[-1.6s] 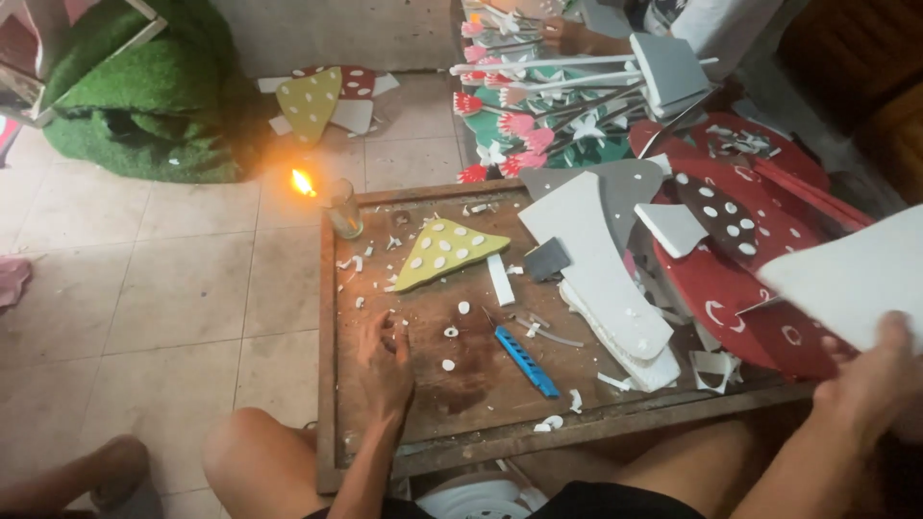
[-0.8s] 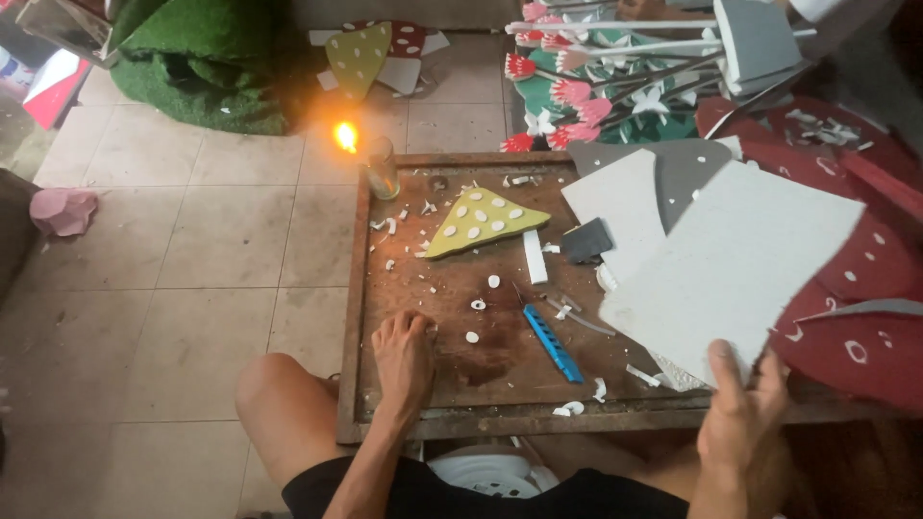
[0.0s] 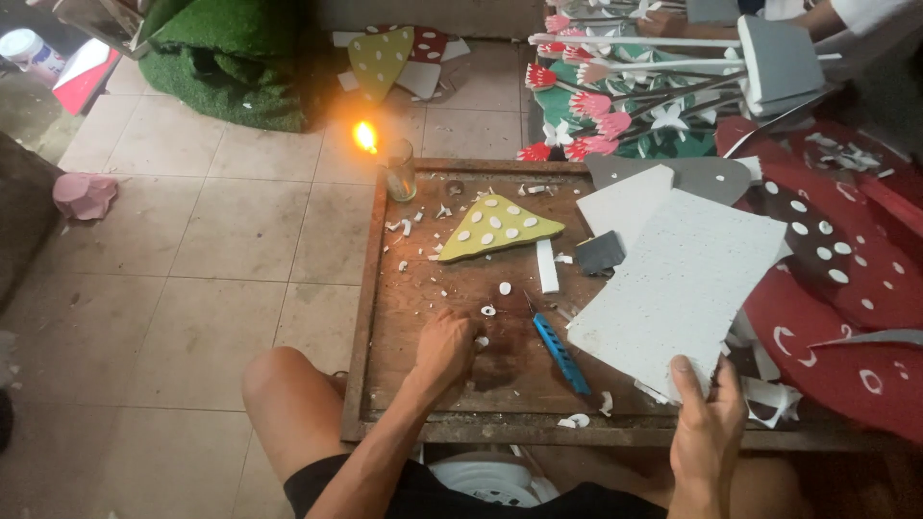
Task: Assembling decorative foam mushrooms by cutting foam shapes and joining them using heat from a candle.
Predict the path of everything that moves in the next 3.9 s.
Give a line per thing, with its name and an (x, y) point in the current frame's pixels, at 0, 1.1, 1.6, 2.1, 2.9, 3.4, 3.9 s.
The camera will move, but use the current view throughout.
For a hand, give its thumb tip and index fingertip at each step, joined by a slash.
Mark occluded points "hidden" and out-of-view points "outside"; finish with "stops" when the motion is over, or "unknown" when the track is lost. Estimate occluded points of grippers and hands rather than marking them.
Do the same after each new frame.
wide white foam sheet: (679, 291) (632, 294) (543, 317) (547, 282) (457, 309) (519, 375) (491, 339)
blue utility knife: (560, 353) (560, 353) hidden hidden (564, 330) (626, 345) (631, 366)
small white foam dot: (482, 340) hidden hidden hidden (408, 274) stops
left hand: (474, 337)/(479, 337) (431, 277)/(431, 269) (460, 264)/(444, 239) (456, 232)/(449, 228) (473, 327)/(476, 306) (491, 347)/(490, 326) (463, 323)/(462, 308)
right hand: (678, 365)/(688, 345) (637, 365)/(645, 340) (569, 367)/(553, 345) (585, 372)/(567, 333) (596, 372)/(594, 362) (616, 377)/(612, 381) (608, 376)/(636, 369)

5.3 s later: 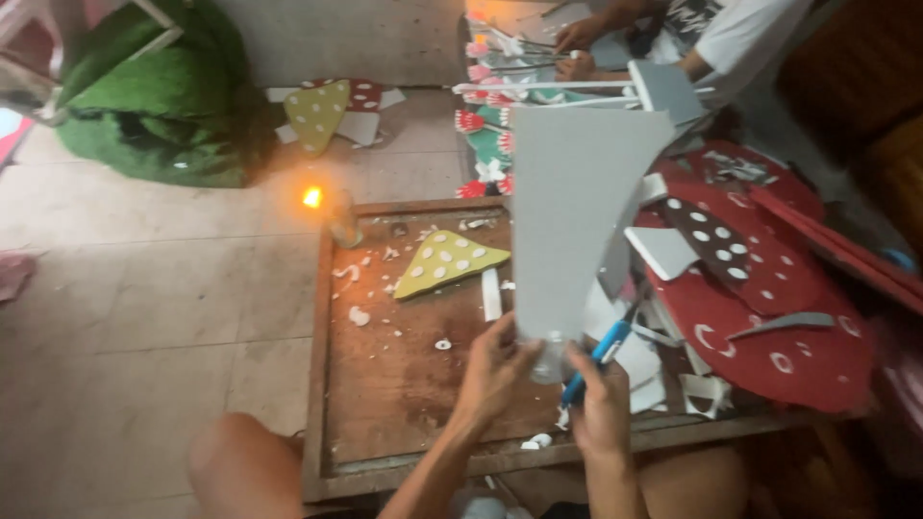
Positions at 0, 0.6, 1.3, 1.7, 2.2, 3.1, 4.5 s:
long tapered white foam piece: (574, 209) (535, 228) (605, 228) (606, 226) (610, 225) (636, 243) (614, 234)
blue utility knife: (601, 355) (512, 328) (566, 324) (570, 329) (562, 340) (583, 344) (559, 350)
left hand: (538, 349)/(536, 309) (457, 344)/(455, 333) (456, 377)/(441, 365) (466, 328)/(457, 311) (471, 313)/(469, 311) (466, 329)/(458, 333) (467, 330)/(467, 322)
right hand: (574, 353)/(569, 345) (470, 324)/(485, 339) (531, 313)/(549, 306) (543, 325)/(558, 321) (529, 338)/(544, 329) (555, 327)/(576, 326) (529, 339)/(533, 365)

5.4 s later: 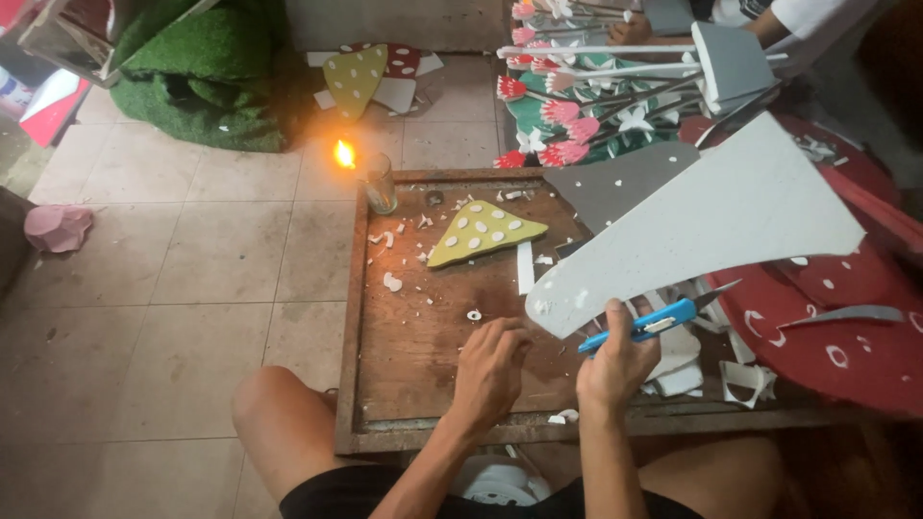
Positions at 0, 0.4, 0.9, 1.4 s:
long tapered white foam piece: (707, 219) (721, 218) (690, 207) (703, 212)
left hand: (532, 340)/(531, 342) (536, 306)/(537, 299) (533, 321)/(536, 319) (526, 323)/(541, 293)
right hand: (621, 298)/(637, 296) (615, 301)/(633, 301) (608, 303)/(627, 299) (622, 309)/(621, 307)

